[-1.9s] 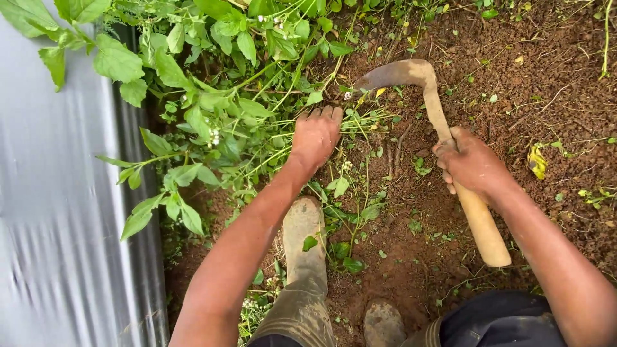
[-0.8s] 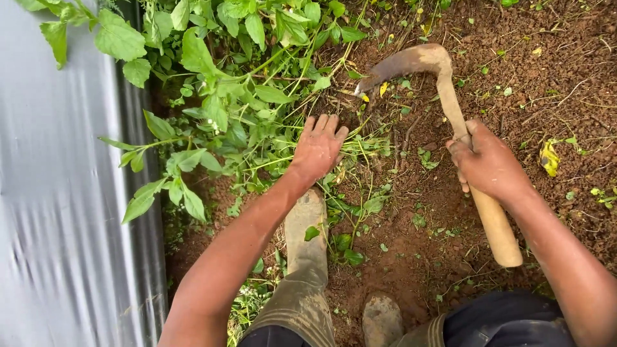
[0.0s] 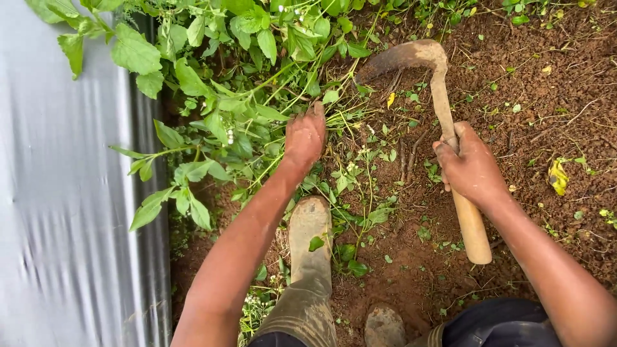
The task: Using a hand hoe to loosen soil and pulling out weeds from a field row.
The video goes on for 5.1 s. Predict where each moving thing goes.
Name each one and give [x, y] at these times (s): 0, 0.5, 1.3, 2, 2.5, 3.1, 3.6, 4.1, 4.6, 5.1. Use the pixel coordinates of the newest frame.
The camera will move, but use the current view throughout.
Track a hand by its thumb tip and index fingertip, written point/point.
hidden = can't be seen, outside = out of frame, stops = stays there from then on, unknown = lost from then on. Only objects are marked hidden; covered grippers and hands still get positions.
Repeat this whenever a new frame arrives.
curved hand hoe with wooden handle: [446, 123] [433, 115] [450, 114] [443, 91] [431, 97] [416, 129] [423, 130] [411, 137] [398, 143] [397, 143]
bunch of thin green weeds: [325, 127] [339, 137] [324, 126] [328, 118] [327, 128] [335, 143] [340, 162] [334, 167] [320, 161] [322, 140]
left hand: [317, 114]/[322, 127] [341, 148]/[337, 136] [328, 138]/[310, 94] [330, 124]/[323, 112] [329, 137]/[321, 137] [337, 147]/[339, 125] [342, 173]/[348, 148] [333, 176]/[342, 155] [319, 172]/[318, 149] [325, 148]/[329, 101]
right hand: [440, 149]/[441, 145] [432, 147]/[432, 135] [442, 138]/[444, 136] [429, 117]/[427, 109] [420, 126]/[419, 120] [416, 146]/[419, 145] [419, 146]/[430, 133] [413, 158]/[415, 146] [397, 164]/[406, 147] [395, 163]/[406, 147]

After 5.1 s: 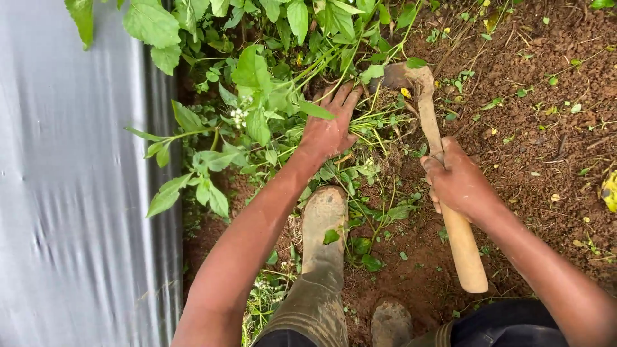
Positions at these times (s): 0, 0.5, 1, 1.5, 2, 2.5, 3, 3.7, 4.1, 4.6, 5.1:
curved hand hoe with wooden handle: [434, 143] [457, 115] [491, 128] [467, 170] [461, 201] [453, 154] [401, 157] [423, 136] [409, 151] [446, 145] [440, 155]
bunch of thin green weeds: [347, 130] [355, 123] [354, 136] [353, 140] [346, 160] [333, 170] [321, 179] [323, 187] [307, 176] [303, 174] [301, 178]
left hand: [349, 139]/[359, 88] [358, 136]/[369, 102] [354, 145]/[365, 113] [355, 151]/[364, 121] [346, 170]/[355, 137] [333, 183]/[334, 151] [319, 192]/[318, 164] [324, 204]/[320, 177] [306, 190]/[296, 162] [297, 189]/[291, 163] [295, 193]/[288, 168]
right hand: [430, 166]/[443, 146] [443, 141]/[442, 131] [471, 160]/[479, 160] [466, 189]/[468, 187] [459, 221]/[470, 200] [448, 183]/[455, 184] [407, 187]/[405, 175] [416, 165]/[415, 153] [411, 175]/[416, 175] [444, 174]/[448, 176] [437, 182]/[443, 184]

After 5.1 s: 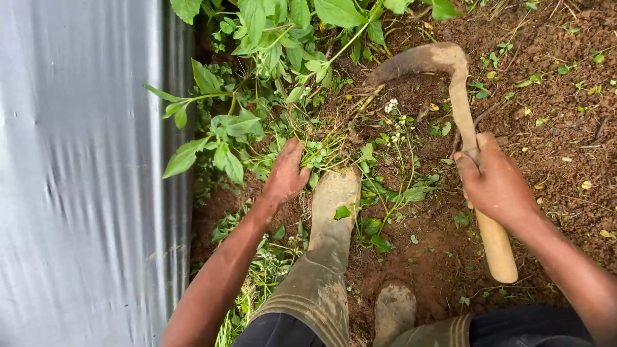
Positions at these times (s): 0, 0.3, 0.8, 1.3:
curved hand hoe with wooden handle: [466, 130] [479, 117] [504, 110] [489, 100]
bunch of thin green weeds: [313, 154] [308, 154] [310, 157] [334, 148]
left hand: [306, 169]/[300, 143] [303, 167]/[295, 141] [311, 171]/[303, 150] [350, 165]/[346, 112]
right hand: [460, 159]/[466, 162] [462, 163]/[467, 162] [488, 145]/[495, 146] [476, 131]/[483, 131]

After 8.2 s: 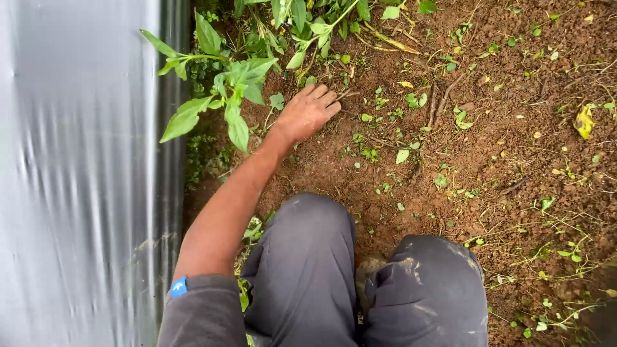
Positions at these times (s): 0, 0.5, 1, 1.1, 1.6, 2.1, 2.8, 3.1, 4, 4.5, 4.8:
curved hand hoe with wooden handle: hidden hidden hidden outside [478, 71] [486, 65] [472, 76] [505, 41] [490, 35] [472, 52] [455, 40]
left hand: [320, 117]/[337, 106] [340, 91]/[321, 64] [391, 64]/[379, 35] [391, 63]/[374, 35] [383, 44]/[358, 23] [383, 40]/[366, 26] [363, 35]/[353, 31] [365, 43]/[355, 39] [333, 52]/[321, 28] [337, 56]/[331, 33] [331, 39]/[323, 36]

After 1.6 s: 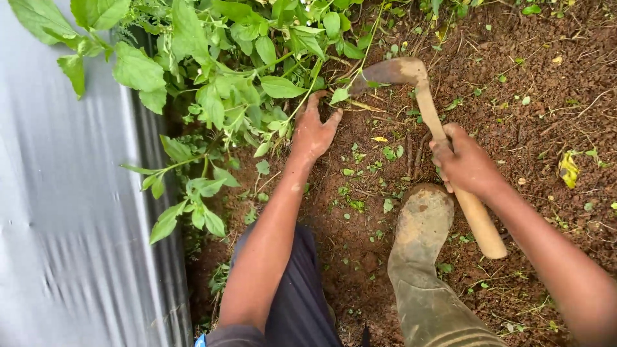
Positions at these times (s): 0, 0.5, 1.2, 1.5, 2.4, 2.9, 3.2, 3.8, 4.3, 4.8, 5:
curved hand hoe with wooden handle: [437, 130] [444, 125] [433, 135] [454, 106] [440, 100] [423, 119] [404, 111] [399, 125] [427, 110] [401, 153] [425, 126]
left hand: [342, 114]/[319, 94] [339, 113]/[326, 96] [323, 108]/[315, 102] [327, 113]/[319, 107] [311, 108]/[297, 88] [314, 112]/[306, 92] [303, 101]/[297, 98] [305, 114]/[301, 116] [326, 115]/[317, 103] [320, 108]/[313, 99] [318, 107]/[312, 98]
right hand: [435, 144]/[435, 144] [439, 140]/[440, 137] [428, 157]/[437, 140] [438, 130]/[443, 126] [428, 126]/[428, 113] [417, 142]/[415, 133] [397, 139]/[398, 126] [398, 145]/[399, 130] [413, 141]/[416, 127] [404, 161]/[408, 150] [412, 150]/[415, 138]

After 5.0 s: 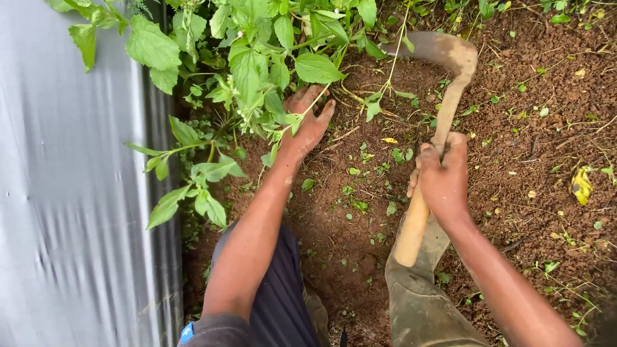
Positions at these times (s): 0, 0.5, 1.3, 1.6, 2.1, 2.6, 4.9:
curved hand hoe with wooden handle: [443, 130] [451, 134] [390, 172] [461, 128] [382, 185] [430, 135] [463, 155]
left hand: [332, 102]/[327, 92] [336, 118]/[338, 98] [337, 116]/[344, 83] [342, 127]/[345, 96] [343, 128]/[359, 96] [337, 112]/[333, 94] [334, 142]/[341, 123]
right hand: [427, 153]/[431, 141] [422, 165]/[432, 150] [379, 191]/[378, 184] [423, 160]/[427, 146] [373, 200]/[369, 193] [414, 158]/[414, 147] [458, 175]/[461, 171]

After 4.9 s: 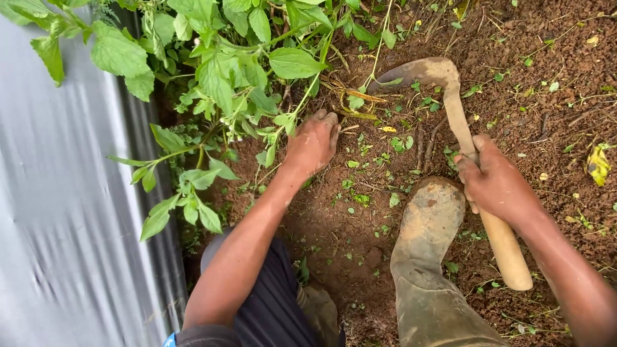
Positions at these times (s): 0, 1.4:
curved hand hoe with wooden handle: [465, 140] [499, 161]
left hand: [328, 136]/[334, 115] [383, 148]/[384, 101]
right hand: [460, 162]/[463, 158] [493, 182]/[495, 181]

